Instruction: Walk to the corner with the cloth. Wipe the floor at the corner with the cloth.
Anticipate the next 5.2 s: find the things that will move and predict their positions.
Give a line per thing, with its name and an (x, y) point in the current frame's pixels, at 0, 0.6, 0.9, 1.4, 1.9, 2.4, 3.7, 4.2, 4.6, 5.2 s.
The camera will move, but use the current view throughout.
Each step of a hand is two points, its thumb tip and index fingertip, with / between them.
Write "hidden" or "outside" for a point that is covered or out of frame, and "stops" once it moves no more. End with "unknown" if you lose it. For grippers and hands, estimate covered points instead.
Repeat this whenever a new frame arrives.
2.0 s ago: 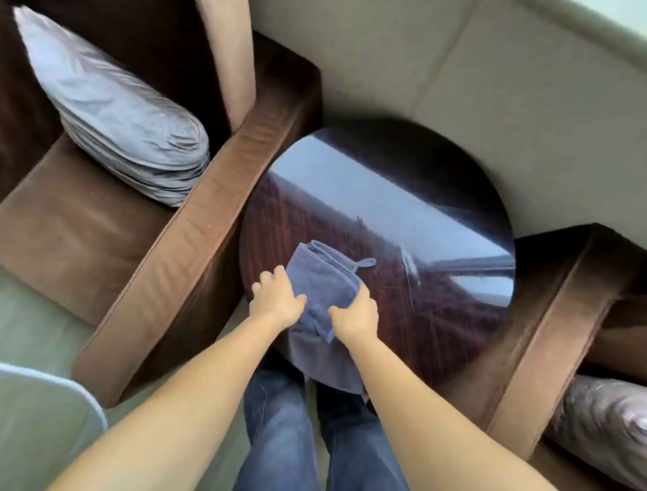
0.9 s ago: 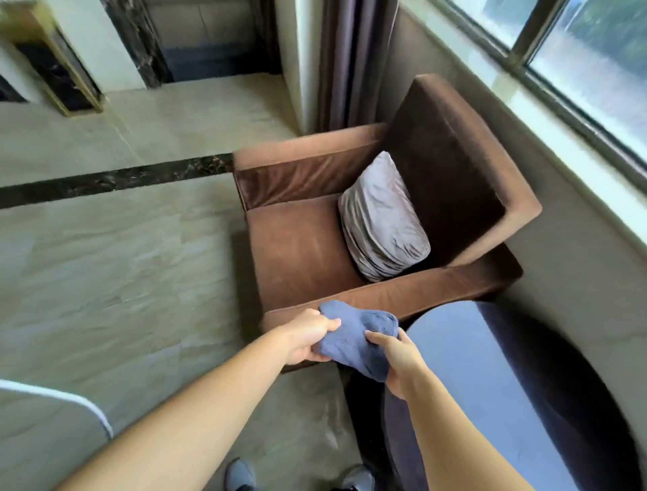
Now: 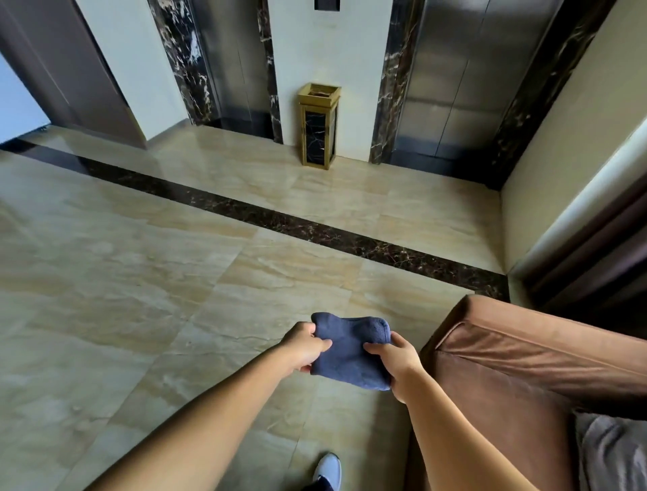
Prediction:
blue-grey folded cloth: (350, 349) (425, 212) (455, 183) (514, 167) (515, 193) (490, 247) (490, 261) (491, 263) (492, 240) (491, 246)
left hand: (329, 340)/(327, 336) (409, 206)/(414, 205) (440, 177)/(442, 177) (501, 162)/(507, 162) (505, 192)/(508, 189) (484, 248)/(480, 250) (475, 238)/(471, 232) stops
right hand: (365, 348)/(366, 338) (435, 215)/(438, 211) (465, 183)/(470, 183) (522, 172)/(527, 169) (527, 195)/(527, 195) (499, 252)/(499, 250) (480, 258)/(486, 260) (481, 261)/(488, 263) (484, 238)/(489, 235) (479, 245)/(487, 243)

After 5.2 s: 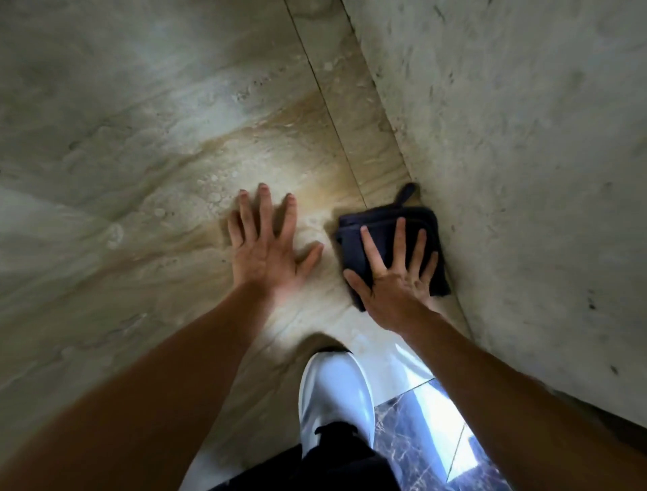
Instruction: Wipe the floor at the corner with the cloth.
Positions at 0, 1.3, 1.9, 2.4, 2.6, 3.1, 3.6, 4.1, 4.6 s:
blue-grey folded cloth: (392, 253) (394, 286) (364, 191) (404, 311) (418, 261) (335, 127) outside (327, 90) (304, 26)
left hand: (318, 242)/(287, 197) (318, 240)/(285, 195) (320, 244)/(285, 197) (254, 228)/(228, 194) (209, 154)/(182, 113) (227, 91)/(189, 42) (242, 49)/(200, 1) (225, 12)/outside (228, 12)/outside
right hand: (349, 270)/(368, 228) (361, 305)/(375, 269) (328, 208)/(342, 168) (369, 339)/(382, 283) (362, 311)/(369, 282) (302, 157)/(311, 113) outside (290, 104)/(311, 78) (273, 47)/(288, 14)

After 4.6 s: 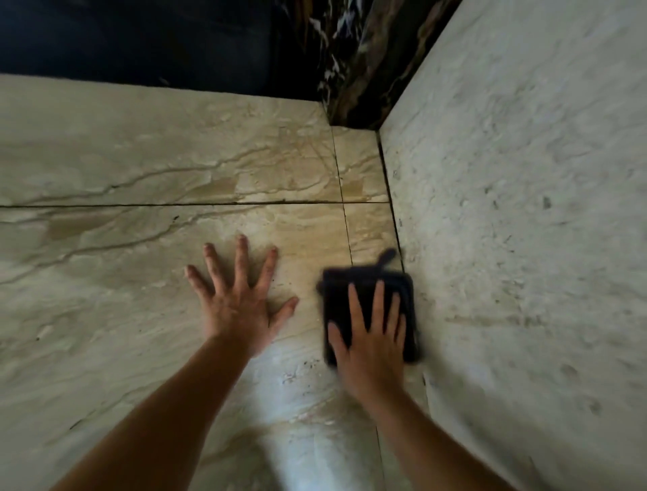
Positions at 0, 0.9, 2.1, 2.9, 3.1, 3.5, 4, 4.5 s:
blue-grey folded cloth: (369, 314) (359, 294) (341, 193) (336, 172) (314, 221) (283, 116) (271, 99) (266, 54)
left hand: (299, 295)/(270, 245) (288, 286)/(266, 240) (256, 172)/(225, 134) (255, 174)/(228, 136) (253, 171)/(225, 134) (252, 169)/(221, 131) (244, 149)/(209, 110) (240, 138)/(202, 79)
right hand: (333, 326)/(355, 290) (325, 306)/(344, 272) (304, 199)/(324, 170) (303, 178)/(321, 154) (280, 239)/(297, 208) (255, 127)/(264, 98) (246, 112)/(252, 86) (241, 64)/(246, 41)

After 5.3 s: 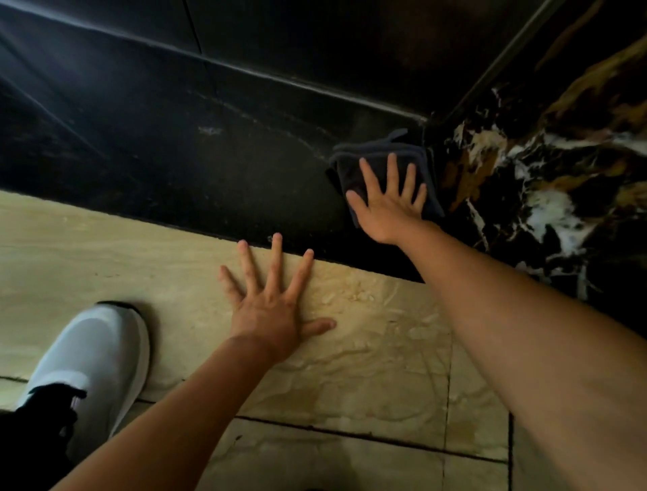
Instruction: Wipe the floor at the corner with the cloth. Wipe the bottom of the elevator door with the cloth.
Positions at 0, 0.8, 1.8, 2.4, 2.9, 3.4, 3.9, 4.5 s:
blue-grey folded cloth: (384, 182) (377, 151) hidden hidden outside outside outside outside
right hand: (350, 190)/(366, 160) (339, 154)/(361, 130) unknown

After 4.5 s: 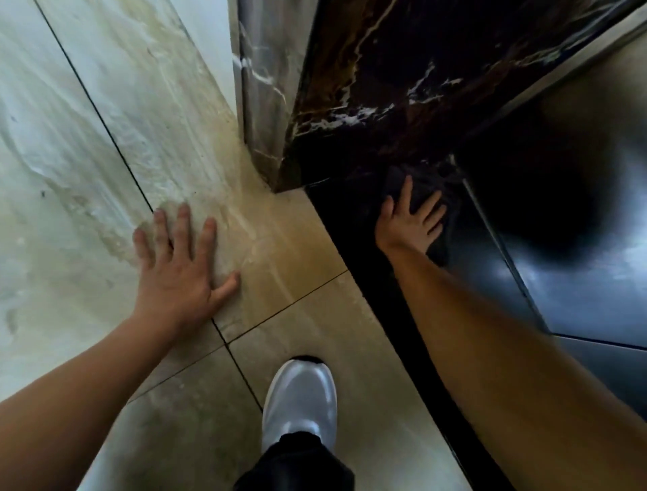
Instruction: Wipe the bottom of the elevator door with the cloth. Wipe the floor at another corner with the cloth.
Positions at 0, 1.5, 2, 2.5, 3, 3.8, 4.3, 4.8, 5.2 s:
blue-grey folded cloth: (420, 208) (161, 63) (125, 27) (161, 128) (213, 206) (321, 236) (297, 239) hidden hidden
left hand: (238, 270)/(206, 216) (120, 182)/(60, 144) (119, 177)/(68, 147) (129, 176)/(75, 154) (132, 195)/(90, 168) (230, 246)/(188, 212) (228, 248)/(190, 207) unknown
right hand: (388, 198)/(410, 178) (124, 75)/(127, 43) (84, 37)/(84, 2) (126, 144)/(121, 105) (192, 236)/(182, 199) (310, 265)/(296, 236) (293, 265)/(286, 230) unknown

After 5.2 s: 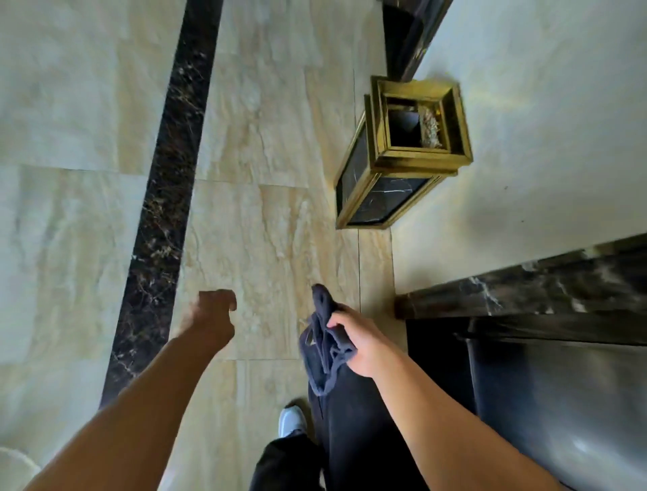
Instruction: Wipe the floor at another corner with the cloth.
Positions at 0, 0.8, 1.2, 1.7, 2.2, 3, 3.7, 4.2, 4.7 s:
blue-grey folded cloth: (325, 342) (318, 15) outside outside (372, 39) (361, 144) (374, 131) (367, 148) (365, 171)
left hand: (214, 325)/(235, 310) outside outside outside (357, 9)/(355, 15) (358, 113)/(368, 111) stops
right hand: (331, 325)/(322, 315) outside outside outside (377, 36)/(381, 45) (354, 134)/(365, 145) (367, 119)/(375, 125) (365, 139)/(373, 146) (363, 165)/(365, 174)

